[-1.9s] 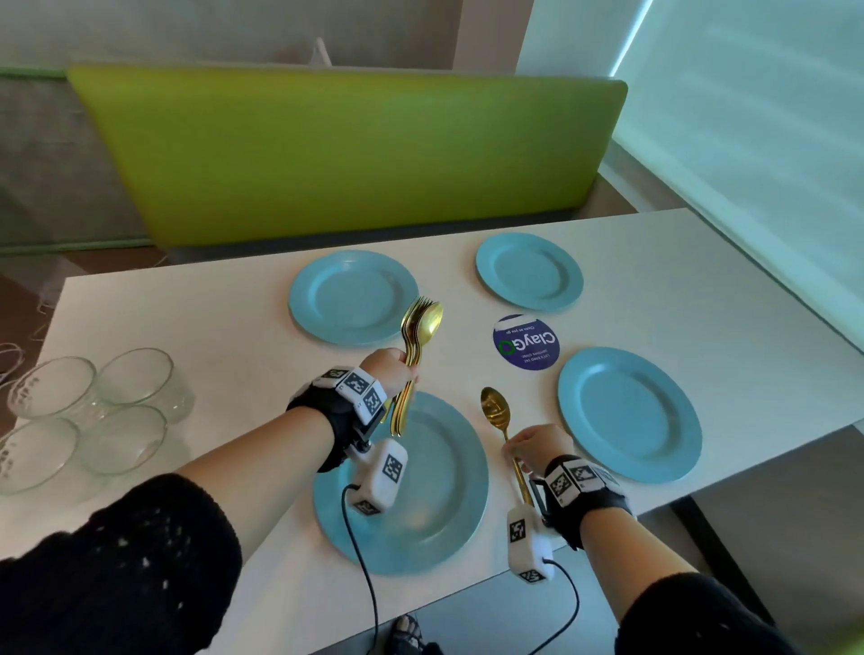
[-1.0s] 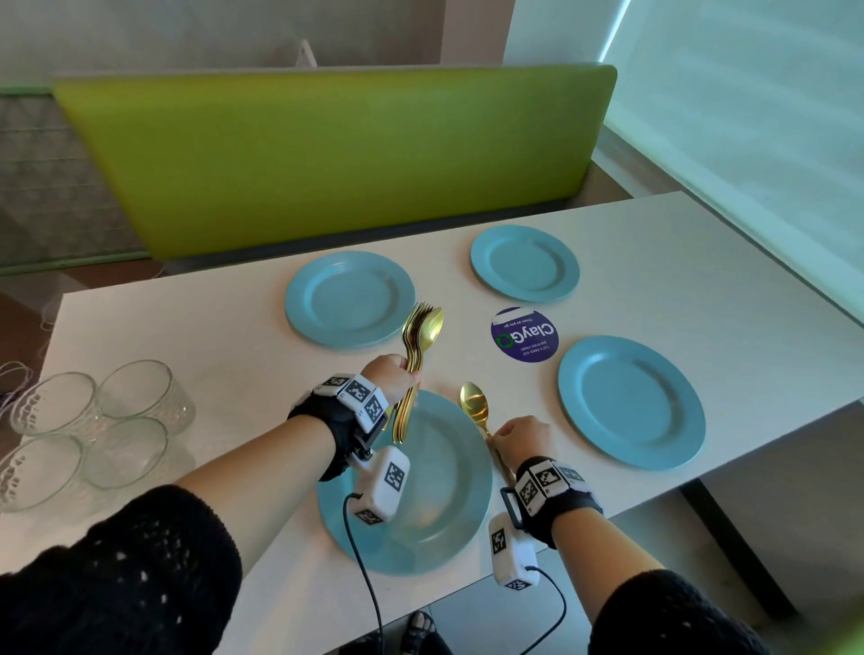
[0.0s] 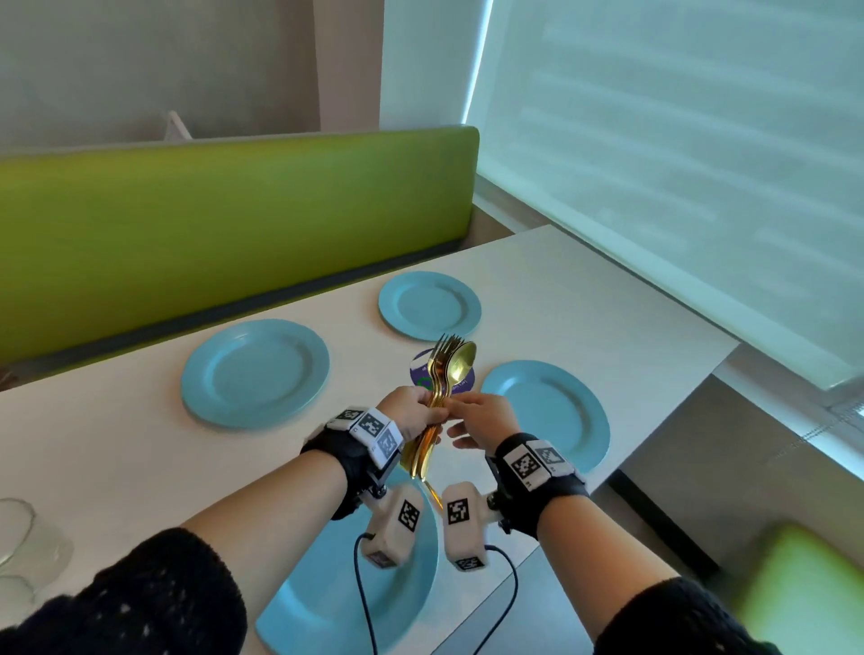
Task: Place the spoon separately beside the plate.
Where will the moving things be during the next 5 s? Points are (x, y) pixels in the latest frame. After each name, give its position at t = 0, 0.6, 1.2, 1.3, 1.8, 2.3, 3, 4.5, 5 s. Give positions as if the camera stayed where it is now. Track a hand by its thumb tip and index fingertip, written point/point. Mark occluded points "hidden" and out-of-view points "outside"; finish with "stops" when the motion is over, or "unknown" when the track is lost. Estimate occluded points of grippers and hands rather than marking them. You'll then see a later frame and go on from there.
gold spoon: hidden (565, 375) (570, 391) (569, 392) (564, 393) (563, 385) (580, 381) stops
bunch of gold forks and spoons: (435, 401) (477, 340) (474, 329) (477, 328) (489, 328) (482, 333) (437, 348) (356, 302) (359, 305)
left hand: (445, 416)/(446, 415) (484, 350)/(487, 351) (481, 336)/(483, 338) (482, 335)/(484, 338) (493, 335)/(496, 334) (488, 339)/(491, 341) (450, 360)/(453, 368) (361, 308)/(365, 307) (365, 314)/(367, 312)
right hand: (444, 401)/(442, 407) (572, 365)/(569, 371) (584, 374)/(585, 381) (584, 378)/(582, 385) (588, 379)/(584, 389) (582, 363)/(576, 371) (455, 351)/(447, 356) (483, 296)/(488, 299) (470, 291)/(483, 291)

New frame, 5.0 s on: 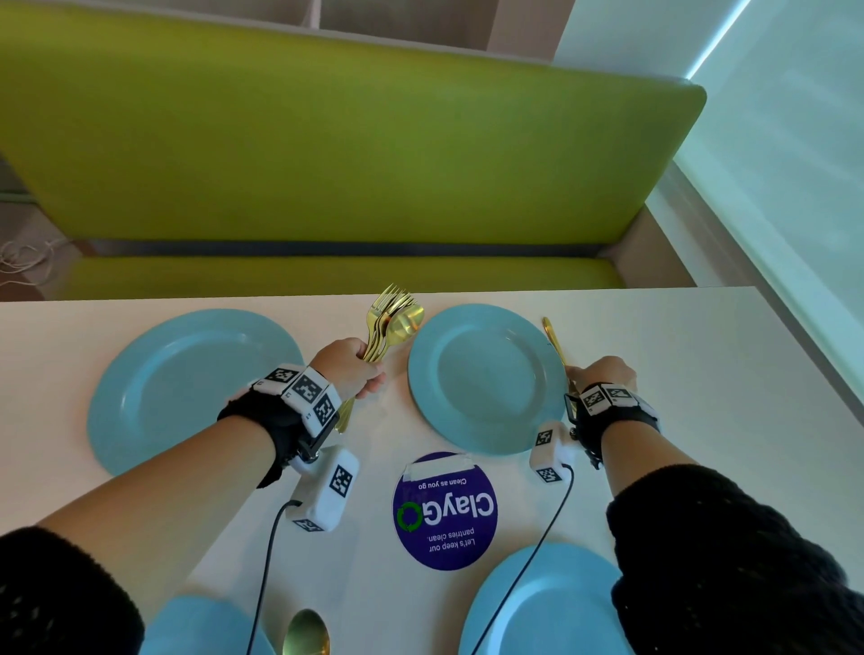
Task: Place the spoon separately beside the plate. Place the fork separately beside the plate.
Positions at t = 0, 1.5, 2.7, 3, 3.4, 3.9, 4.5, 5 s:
gold spoon: (560, 355) (567, 378) stops
gold spoon: hidden hidden (327, 394) (315, 386) (310, 382) stops
bunch of gold forks and spoons: (371, 351) (226, 521) (183, 354) (182, 347) (166, 357) (178, 366) (180, 365) (185, 372)
left hand: (377, 364)/(375, 368) (243, 564)/(223, 590) (194, 354)/(191, 370) (196, 347)/(190, 364) (181, 358)/(173, 375) (192, 366)/(185, 382) (192, 367)/(186, 383) (196, 378)/(191, 387)
right hand: (565, 373)/(584, 389) (255, 549)/(264, 526) (330, 397)/(341, 404) (326, 391)/(326, 403) (306, 387)/(319, 404) (314, 380)/(320, 391) (304, 375)/(304, 387) (312, 368)/(307, 375)

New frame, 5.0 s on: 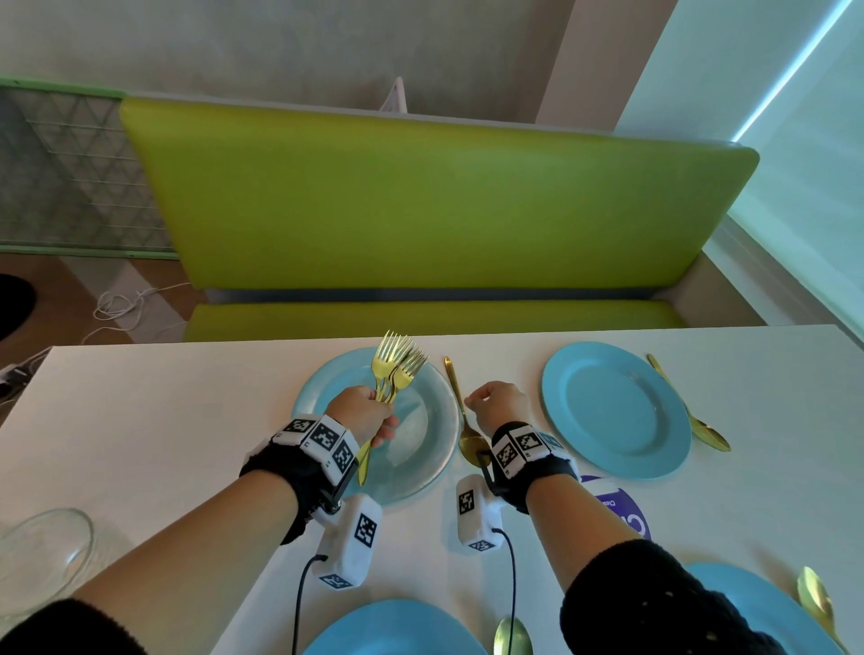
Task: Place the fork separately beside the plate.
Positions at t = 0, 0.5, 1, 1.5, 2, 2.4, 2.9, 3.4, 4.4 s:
gold fork: hidden hidden (484, 424) (521, 414) (525, 403) stops
bunch of gold forks and spoons: (382, 398) (416, 418) (389, 392) (383, 397) (382, 391) (386, 388) (382, 398) (374, 421) (114, 612)
left hand: (386, 404)/(391, 411) (438, 427)/(433, 434) (400, 395)/(395, 398) (392, 402)/(394, 411) (384, 391)/(398, 398) (387, 389)/(400, 391) (385, 399)/(397, 403) (384, 427)/(384, 444) (126, 606)/(120, 645)
right hand: (470, 397)/(467, 403) (436, 417)/(430, 416) (501, 419)/(492, 427) (527, 417)/(531, 424) (532, 414)/(549, 418) (530, 409)/(555, 415) (536, 405)/(560, 421) (464, 419)/(472, 416) (111, 644)/(146, 595)

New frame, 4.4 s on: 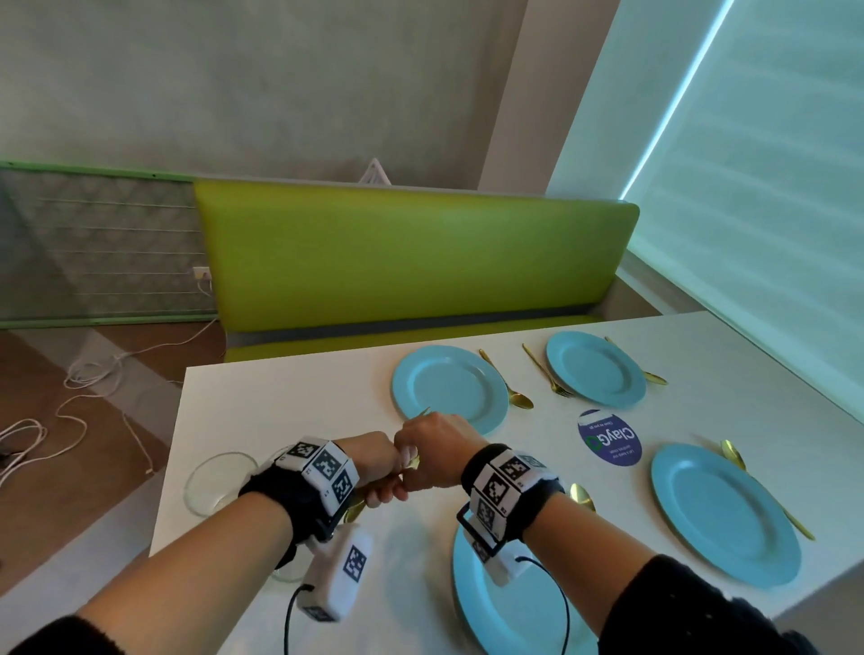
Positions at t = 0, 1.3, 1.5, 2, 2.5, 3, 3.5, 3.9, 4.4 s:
gold fork: hidden hidden hidden hidden hidden hidden hidden (670, 551) (658, 537)
gold fork: hidden hidden hidden hidden hidden hidden hidden (578, 514) (553, 510)
bunch of gold forks and spoons: (391, 466) (303, 378) (306, 372) (318, 371) (334, 380) (466, 455) (573, 512) hidden hidden
left hand: (394, 465)/(405, 478) (309, 376)/(317, 382) (313, 373)/(321, 376) (323, 372)/(332, 374) (340, 376)/(348, 381) (469, 459)/(480, 459) (567, 514)/(592, 523) (573, 525)/(598, 531) (551, 518)/(572, 514)
right hand: (400, 477)/(401, 459) (387, 410)/(395, 405) (384, 407)/(391, 408) (384, 397)/(396, 396) (379, 380)/(394, 390) (467, 452)/(469, 473) (571, 508)/(576, 527) (659, 545)/(671, 564) (660, 540)/(659, 545)

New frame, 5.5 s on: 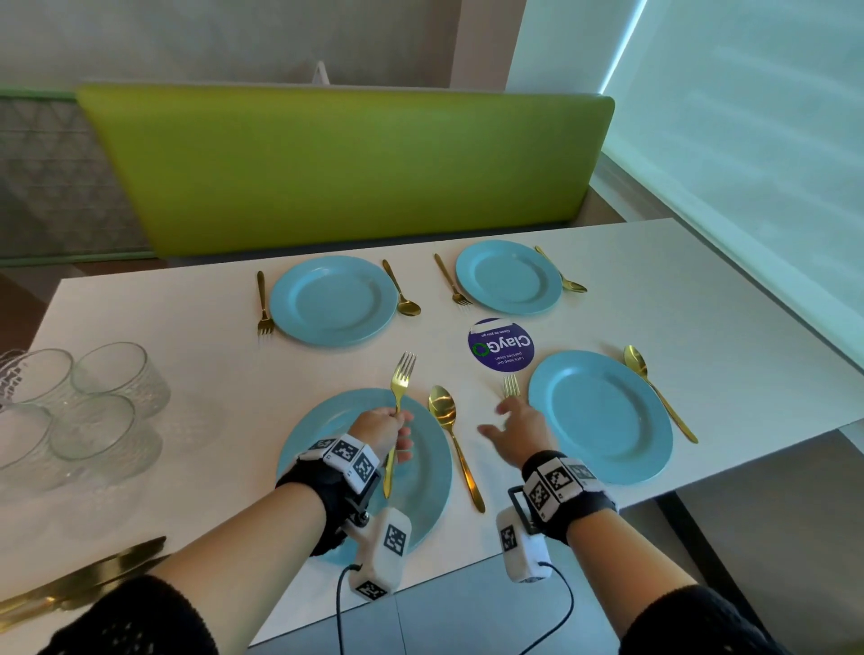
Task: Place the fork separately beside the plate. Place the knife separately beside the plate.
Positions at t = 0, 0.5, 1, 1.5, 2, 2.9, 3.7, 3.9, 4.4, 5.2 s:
gold fork: (396, 419) (314, 453) (246, 515) (251, 501) (259, 491) (255, 495) (252, 486) stops
bunch of gold knives: (74, 586) (74, 586) (74, 586) (74, 586) (74, 586) (74, 586) (231, 503) (236, 501) (243, 481) (277, 461)
left hand: (399, 417)/(414, 422) (323, 442)/(335, 449) (148, 490)/(148, 503) (136, 499)/(128, 510) (127, 505)/(131, 507) (41, 592)/(44, 532) (28, 584)/(61, 557) (33, 576)/(72, 553) (61, 573)/(84, 548) (136, 520)/(146, 525)
right hand: (482, 424)/(499, 410) (318, 464)/(310, 477) (238, 533)/(257, 531) (248, 526)/(270, 520) (258, 512)/(291, 509) (250, 503)/(292, 508) (200, 558)/(227, 563) (184, 566)/(203, 573) (152, 584)/(179, 585) (168, 554)/(162, 555)

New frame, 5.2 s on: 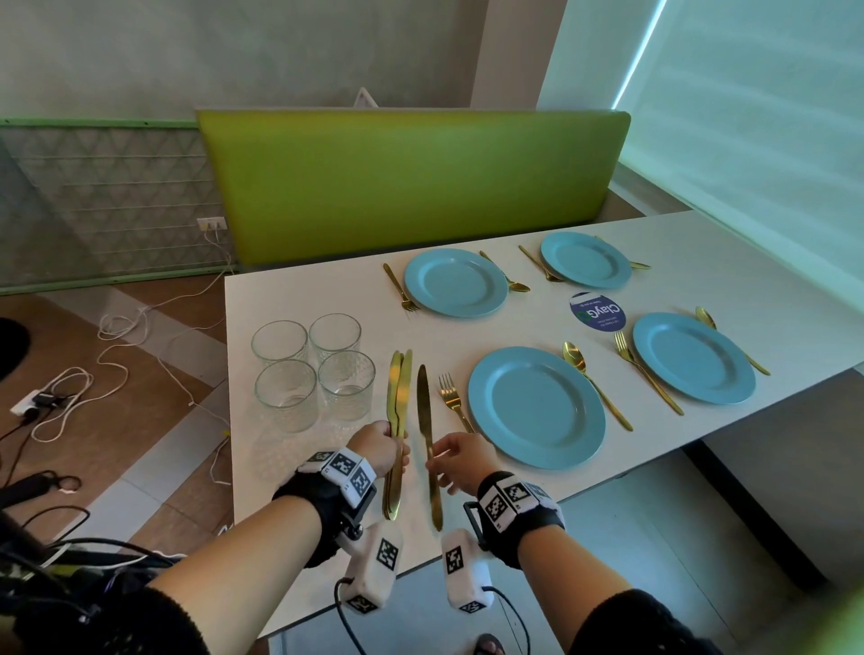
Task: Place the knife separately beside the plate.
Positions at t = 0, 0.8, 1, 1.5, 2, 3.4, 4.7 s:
bunch of gold knives: (397, 432) (388, 403) (384, 398) (380, 402) (407, 400) (594, 309) (618, 308)
gold knife: (429, 446) (448, 422) (449, 423) (449, 424) (452, 414) stops
left hand: (400, 439)/(411, 441) (392, 412)/(401, 410) (389, 409)/(398, 406) (384, 410)/(393, 406) (415, 406)/(425, 407) (566, 337)/(573, 334) (586, 333)/(592, 332)
right hand: (427, 464)/(432, 460) (460, 432)/(461, 432) (464, 429)/(465, 430) (463, 434)/(465, 435) (498, 414)/(503, 422) (641, 385)/(638, 386) (653, 382)/(642, 385)

